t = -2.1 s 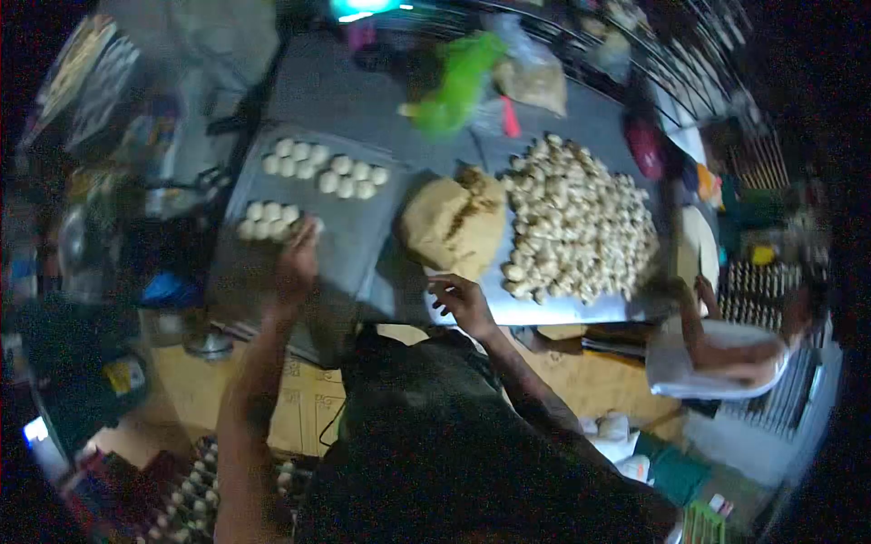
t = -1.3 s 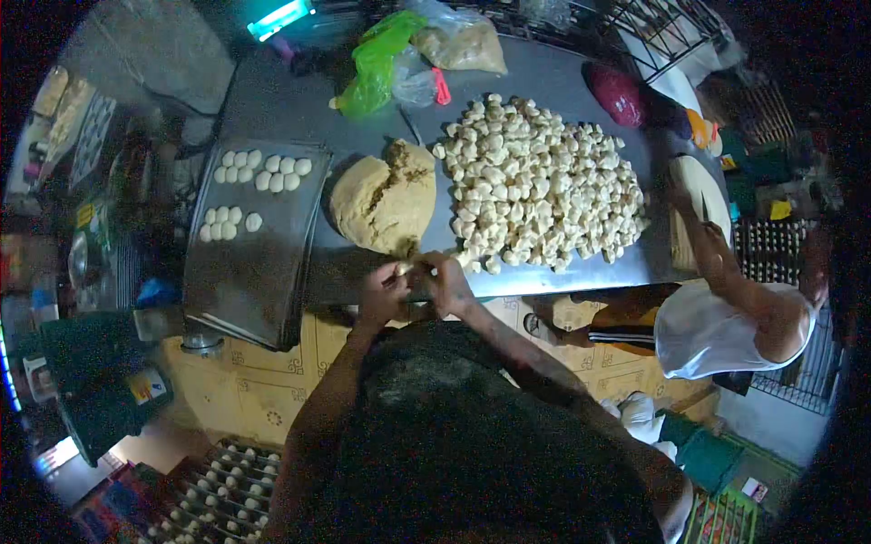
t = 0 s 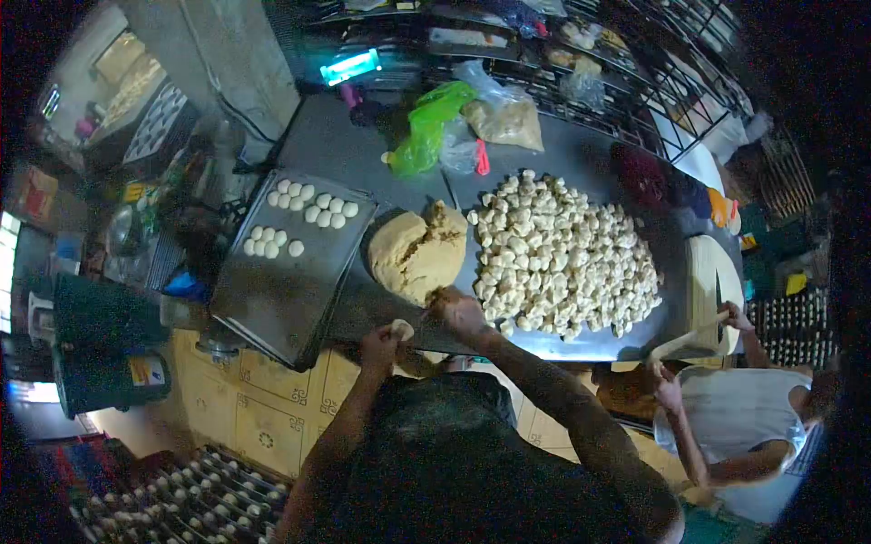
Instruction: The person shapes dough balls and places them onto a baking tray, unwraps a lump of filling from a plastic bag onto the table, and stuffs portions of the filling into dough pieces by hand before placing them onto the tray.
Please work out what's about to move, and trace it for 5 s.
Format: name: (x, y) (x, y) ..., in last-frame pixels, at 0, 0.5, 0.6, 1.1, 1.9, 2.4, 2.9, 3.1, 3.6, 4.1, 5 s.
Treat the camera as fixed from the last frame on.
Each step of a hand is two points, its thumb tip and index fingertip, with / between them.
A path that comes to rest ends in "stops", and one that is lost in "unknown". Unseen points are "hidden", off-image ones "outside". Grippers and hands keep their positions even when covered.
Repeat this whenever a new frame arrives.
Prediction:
small white dough ball: (401, 329) (403, 294) (392, 293) (398, 299) (423, 319) (353, 288) (278, 254) (287, 260) stops
small white dough ball: hidden hidden hidden hidden hidden hidden hidden hidden (464, 299) (406, 322) (384, 347)
left hand: (403, 329)/(402, 328) (409, 294)/(410, 293) (397, 292)/(401, 291) (398, 306)/(398, 298) (423, 324)/(423, 311) (344, 291)/(342, 276) (276, 268)/(279, 258) (286, 280)/(285, 262) (380, 312)/(382, 297) (408, 323)/(409, 319) (382, 346)/(384, 342)
right hand: (456, 302)/(443, 299) (419, 306)/(424, 292) (407, 313)/(412, 301) (409, 302)/(410, 293) (440, 321)/(430, 312) (368, 289)/(362, 279) (332, 290)/(324, 271) (412, 324)/(405, 304) (466, 310)/(469, 302) (419, 325)/(419, 315) (457, 318)/(464, 296)

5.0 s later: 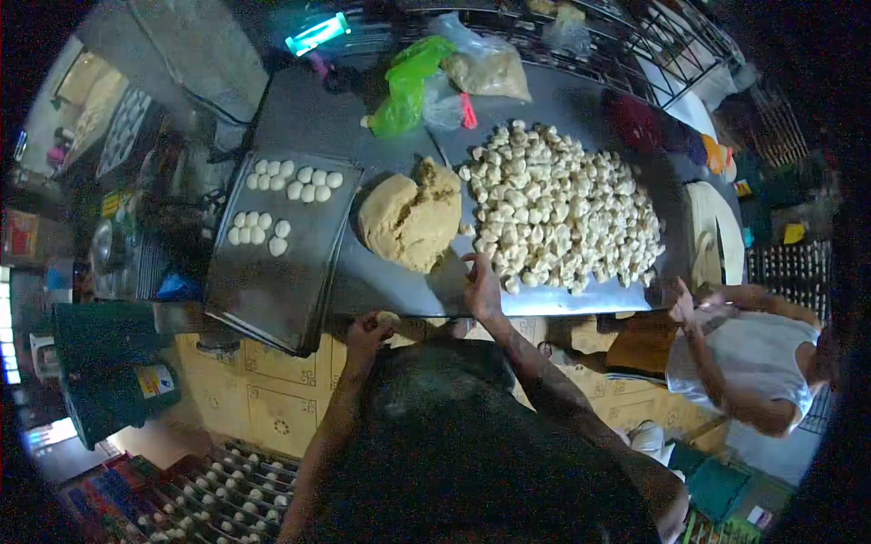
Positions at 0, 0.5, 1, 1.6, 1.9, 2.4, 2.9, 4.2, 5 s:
small white dough ball: (388, 320) (353, 321) (381, 313) (417, 269) (389, 261) (410, 259) (435, 285) (296, 229) (295, 231)
left hand: (385, 319)/(387, 314) (355, 322)/(357, 322) (382, 315)/(382, 312) (410, 270)/(408, 266) (381, 251)/(387, 255) (407, 262)/(405, 254) (429, 290)/(427, 284) (294, 247)/(295, 230) (384, 299)/(381, 296)
right hand: (461, 280)/(466, 256) (426, 276)/(431, 263) (430, 285)/(426, 271) (424, 265)/(418, 257) (404, 282)/(400, 270) (418, 264)/(419, 253) (450, 286)/(442, 275) (415, 284)/(411, 272) (434, 278)/(436, 262)

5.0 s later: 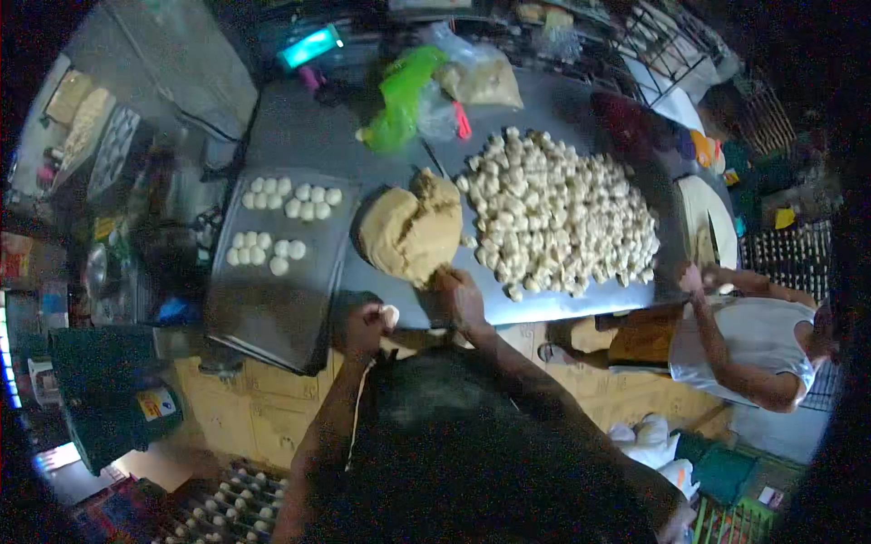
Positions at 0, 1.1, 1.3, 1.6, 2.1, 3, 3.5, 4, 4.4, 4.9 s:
small white dough ball: (389, 316) (418, 299) (431, 284) (411, 277) (415, 289) (380, 292) (287, 262) stops
small white dough ball: hidden hidden hidden hidden hidden hidden hidden hidden (467, 246) (368, 318)
left hand: (390, 315)/(386, 311) (414, 304)/(411, 299) (429, 286)/(427, 281) (399, 276)/(403, 273) (411, 287)/(409, 278) (363, 296)/(358, 278) (286, 276)/(282, 262) (297, 278)/(297, 264) (409, 295)/(412, 290) (366, 316)/(369, 314)
right hand: (440, 291)/(441, 275) (454, 285)/(443, 275) (440, 293)/(434, 276) (424, 284)/(418, 272) (428, 293)/(428, 281) (393, 293)/(390, 282) (345, 286)/(342, 273) (482, 281)/(481, 266) (468, 256)/(466, 246) (435, 290)/(435, 280)

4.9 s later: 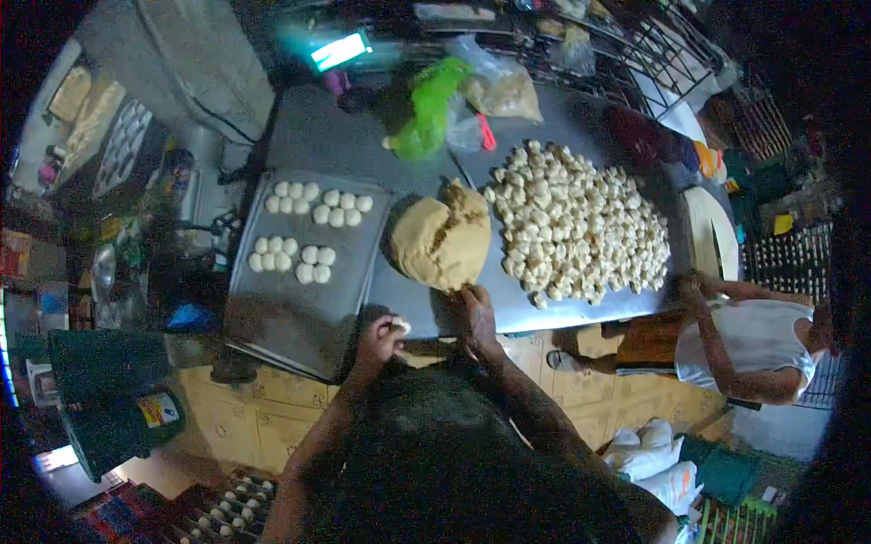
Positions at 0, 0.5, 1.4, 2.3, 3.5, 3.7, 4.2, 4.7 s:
small white dough ball: (400, 326) (419, 327) (440, 282) (483, 301) (337, 257) stops
small white dough ball: hidden hidden hidden hidden hidden hidden (527, 271) (395, 321)
left hand: (399, 324)/(401, 322) (423, 327)/(418, 323) (444, 278)/(430, 271) (476, 310)/(476, 304) (333, 267)/(336, 254) (340, 275)/(344, 257) (445, 301)/(447, 295) (405, 326)/(403, 322)
right hand: (466, 298)/(465, 289) (465, 304)/(460, 290) (465, 299)/(467, 284) (498, 297)/(487, 289) (420, 297)/(415, 282) (480, 304)/(477, 289) (528, 282)/(526, 270) (463, 294)/(463, 285)

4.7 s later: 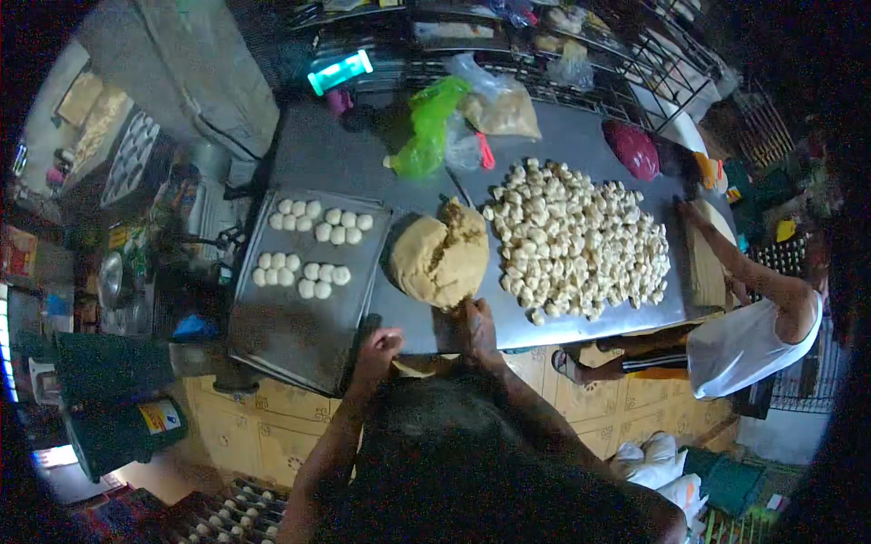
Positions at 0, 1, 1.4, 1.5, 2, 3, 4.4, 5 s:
small white dough ball: (393, 337) (451, 321) (446, 307) (437, 304) (459, 316) (360, 310) (336, 292) (336, 292)
left hand: (402, 342)/(401, 338) (454, 317)/(462, 317) (441, 308)/(442, 302) (437, 309)/(436, 301) (452, 315)/(454, 311) (359, 314)/(358, 305) (408, 337)/(405, 330) (418, 339)/(412, 332)
right hand: (460, 311)/(461, 303) (468, 321)/(461, 312) (453, 312)/(454, 303) (442, 314)/(441, 302) (471, 320)/(465, 309) (385, 313)/(377, 302) (475, 298)/(477, 289) (472, 304)/(471, 292)

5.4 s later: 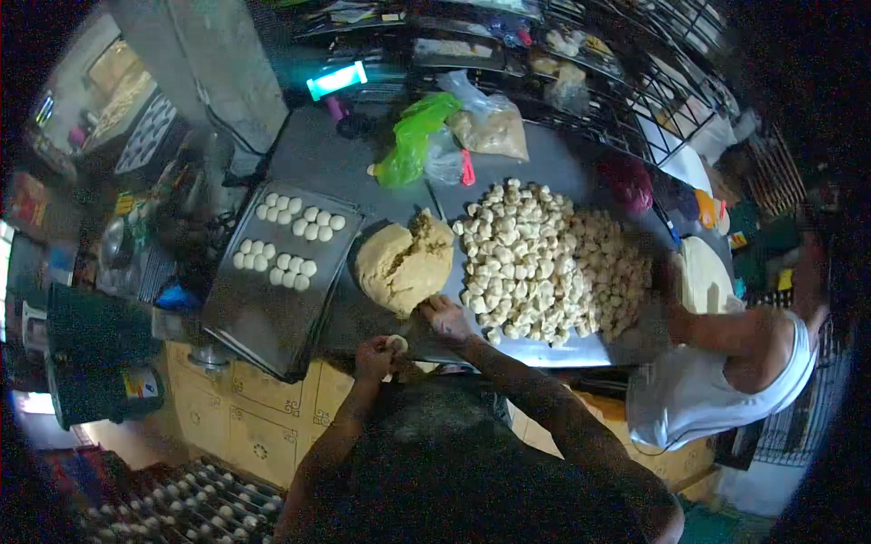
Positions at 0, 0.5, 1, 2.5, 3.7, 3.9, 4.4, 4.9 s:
small white dough ball: (396, 345) (405, 319) (390, 313) (318, 316) (227, 282) stops
small white dough ball: hidden hidden hidden hidden hidden (503, 273) (358, 343) (348, 339)
left hand: (396, 343)/(392, 343) (399, 316)/(398, 314) (381, 319)/(383, 307) (307, 319)/(308, 315) (300, 319)/(294, 312) (379, 331)/(379, 324) (359, 341)/(362, 338) (353, 339)/(353, 339)
right hand: (427, 316)/(425, 306) (409, 333)/(412, 316) (393, 317)/(391, 308) (309, 314)/(311, 306) (495, 290)/(497, 276) (498, 283)/(494, 273) (418, 313)/(423, 297) (423, 314)/(424, 303)

